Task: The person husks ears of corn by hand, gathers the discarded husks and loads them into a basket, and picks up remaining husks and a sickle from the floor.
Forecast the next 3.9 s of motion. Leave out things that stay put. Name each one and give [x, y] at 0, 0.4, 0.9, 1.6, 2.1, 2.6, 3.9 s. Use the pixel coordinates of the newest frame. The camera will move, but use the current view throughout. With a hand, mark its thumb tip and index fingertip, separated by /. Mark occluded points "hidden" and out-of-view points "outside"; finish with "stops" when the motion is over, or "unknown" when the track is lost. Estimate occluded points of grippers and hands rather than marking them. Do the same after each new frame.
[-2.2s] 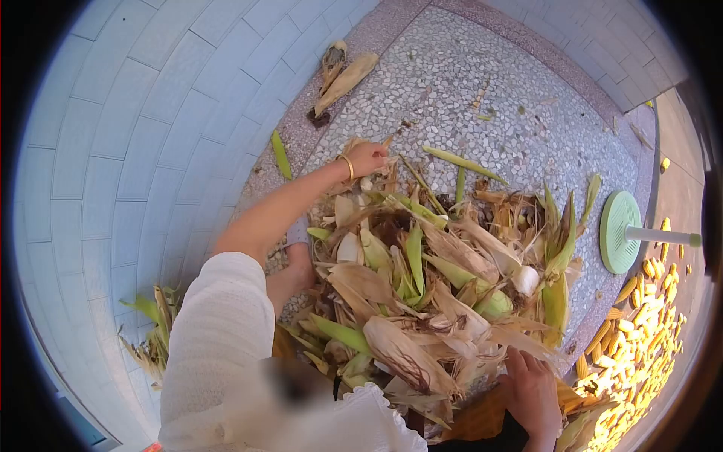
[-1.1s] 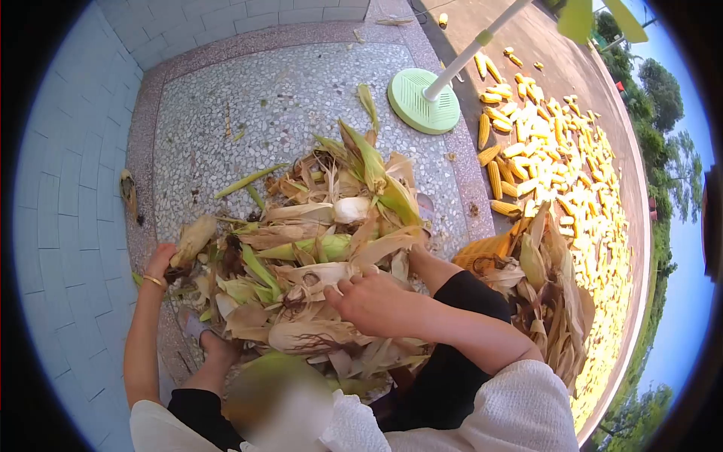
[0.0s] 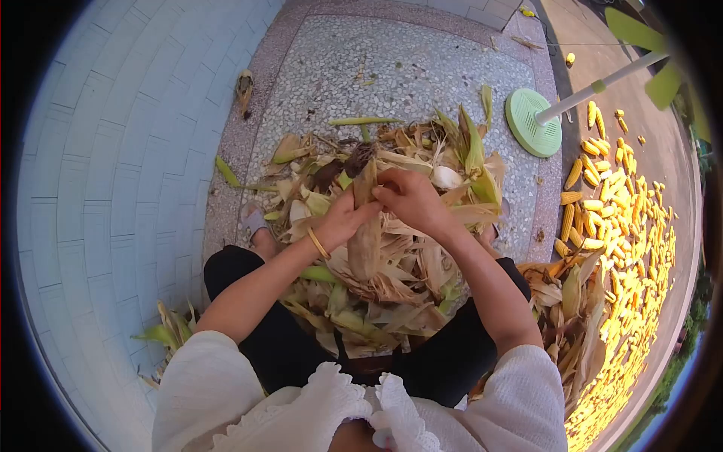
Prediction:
large ear of corn: [364, 220] [372, 214] [341, 218] [329, 218] [272, 195] [279, 193] [360, 213]
left hand: [379, 201]/[379, 186] [392, 213]/[374, 195] [334, 149]/[346, 151] [315, 139]/[332, 143] [244, 146]/[255, 146] [226, 146]/[244, 149] [368, 232]/[369, 186]
right hand: [375, 193]/[378, 183] [384, 188]/[393, 189] [375, 175]/[373, 179] [338, 167]/[340, 162] [372, 266]/[388, 258] [417, 204]/[422, 181] [373, 165]/[383, 161]

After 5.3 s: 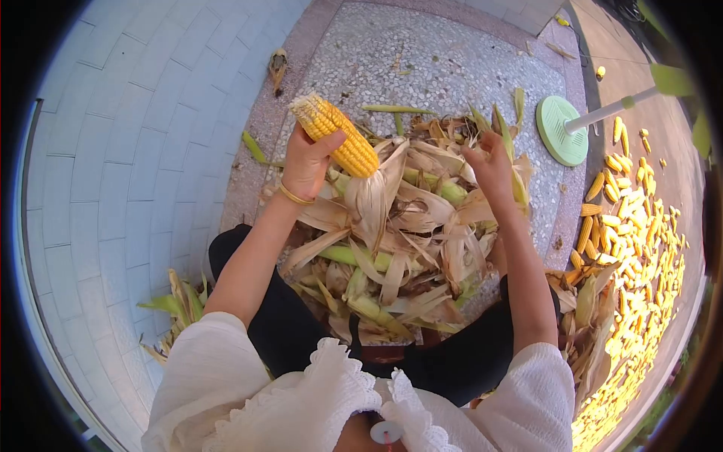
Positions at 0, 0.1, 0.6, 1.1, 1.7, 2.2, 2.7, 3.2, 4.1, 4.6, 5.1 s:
large ear of corn: [337, 136] [357, 147] [342, 146] [348, 157] [349, 162] [433, 194] [515, 218] [614, 176] [601, 134] stops
dry tan corn husk: hidden hidden [402, 236] [380, 249] [447, 208] [438, 233] [438, 233] [438, 233] [356, 226] [353, 236] [353, 236]
left hand: [334, 128]/[329, 111] [372, 147]/[362, 122] [381, 146]/[380, 135] [385, 158]/[384, 155] [388, 196]/[387, 168] [413, 223]/[417, 185] [374, 219]/[377, 200] [352, 229]/[351, 213] [303, 179]/[302, 167] [260, 136]/[259, 135] [277, 88]/[271, 92]
right hand: [461, 151]/[485, 136] [406, 175]/[426, 128] [390, 191]/[403, 178] [384, 214]/[389, 208] [420, 246]/[420, 191] [504, 210]/[501, 190] [573, 228]/[572, 228] [617, 191]/[625, 188] [400, 253]/[400, 251] [399, 228]/[396, 210] [401, 190]/[395, 175]

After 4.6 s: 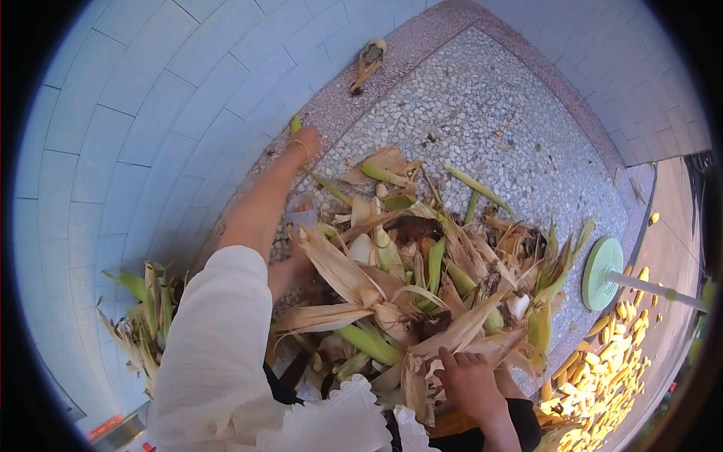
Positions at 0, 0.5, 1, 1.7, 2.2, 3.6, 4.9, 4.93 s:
small, partly moldy ear of corn: [368, 62] [370, 61] [395, 101] [550, 330] [464, 355] [485, 285] [473, 303] [474, 305]
pale tan corn husk: hidden hidden hidden hidden hidden [512, 408] [489, 396] [490, 396]
left hand: [315, 141]/[314, 138] [360, 86]/[350, 88] [397, 112]/[398, 117] [496, 431]/[512, 416] [444, 342]/[490, 343] [508, 248]/[509, 280] [489, 351]/[484, 341] [487, 354]/[482, 342]
right hand: [440, 374]/[446, 354] [461, 331]/[461, 307] [486, 335]/[492, 310] [532, 388]/[520, 376] [482, 400]/[472, 395] [482, 382]/[479, 381] [441, 361]/[463, 354] [440, 364]/[461, 356]

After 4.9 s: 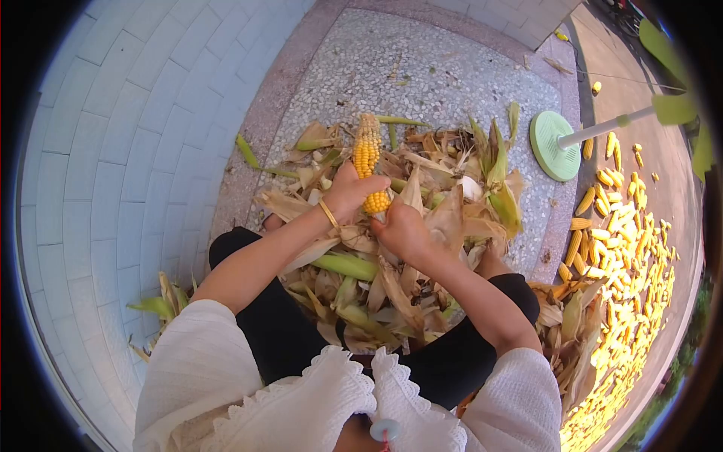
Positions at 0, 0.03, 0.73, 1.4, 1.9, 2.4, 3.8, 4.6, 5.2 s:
small, partly moldy ear of corn: [369, 164] [371, 165] [366, 189] [429, 201] [423, 209] [422, 197] hidden [599, 101] [599, 101]
pale tan corn husk: [416, 220] [417, 221] [446, 258] [446, 258] [446, 258] [446, 258] [466, 251] [458, 255] [441, 239]
left hand: [387, 180]/[382, 178] [387, 184]/[382, 180] [356, 211]/[379, 196] [394, 216]/[393, 192] [393, 206]/[396, 200] [375, 170]/[371, 168] [353, 189]/[352, 187] [302, 216]/[301, 213] [365, 206]/[364, 199]
right hand: [373, 220]/[392, 211] [374, 223]/[392, 214] [420, 212]/[425, 178] [459, 201]/[460, 210] [452, 213]/[456, 220] [450, 221]/[455, 219] [488, 251]/[491, 236] [476, 231]/[481, 228] [467, 242]/[469, 226]

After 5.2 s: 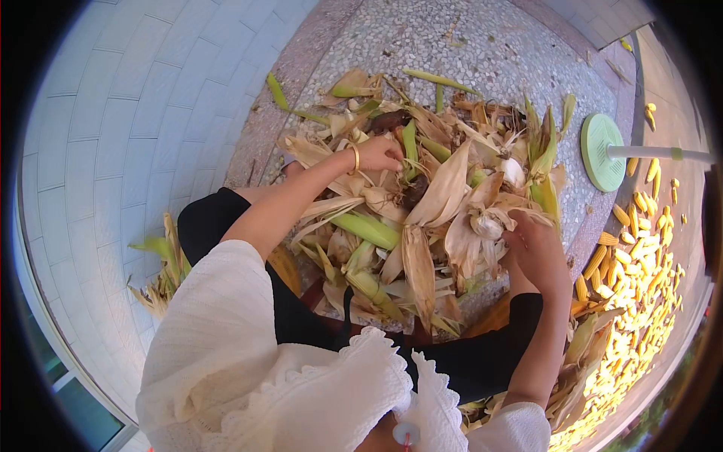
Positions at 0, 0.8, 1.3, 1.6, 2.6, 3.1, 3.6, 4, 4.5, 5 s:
dark-handled sickle: hidden [367, 107] [527, 190] [553, 234] [583, 227] [590, 180] [478, 224] [515, 243] [541, 145] [472, 226]
bundle of green and dry corn husks: [412, 198] [412, 198] [412, 198] [412, 198] [432, 184] [422, 139] [414, 156] [384, 167] stops
pale tan corn husk: [480, 226] [489, 235] [492, 281] [492, 281] hidden hidden hidden hidden hidden hidden
left hand: [399, 169]/[399, 161] [373, 103]/[374, 101] unknown
right hand: [509, 237]/[514, 220] [506, 232]/[512, 223] [480, 226]/[517, 171] [507, 216]/[553, 176] [567, 231]/[571, 231] [570, 211]/[571, 221] [452, 279]/[457, 281] [482, 280]/[484, 284] [509, 164]/[511, 169] [448, 243]/[450, 244]

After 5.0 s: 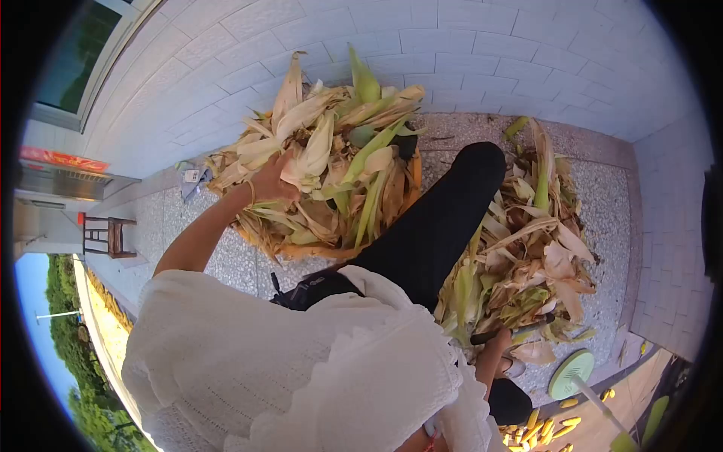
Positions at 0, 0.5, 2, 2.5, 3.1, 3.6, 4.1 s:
dark-handled sickle: [522, 329] [535, 333] [527, 369] [551, 342] [551, 342] [551, 342] hidden
bundle of green and dry corn husks: [525, 254] [525, 254] [526, 264] [520, 249] [518, 233] [524, 238] [565, 252]
left hand: [296, 200]/[291, 150] [316, 218]/[320, 200] [471, 238]/[443, 223] [463, 232]/[432, 231] [493, 220]/[491, 220] [510, 239]/[511, 245] [555, 266]/[562, 255]
right hand: [502, 323]/[502, 324] [532, 328]/[527, 333] [499, 372]/[495, 374] [574, 326]/[592, 318] [542, 247]/[542, 249] [536, 271]/[537, 266] [580, 298]/[581, 293]

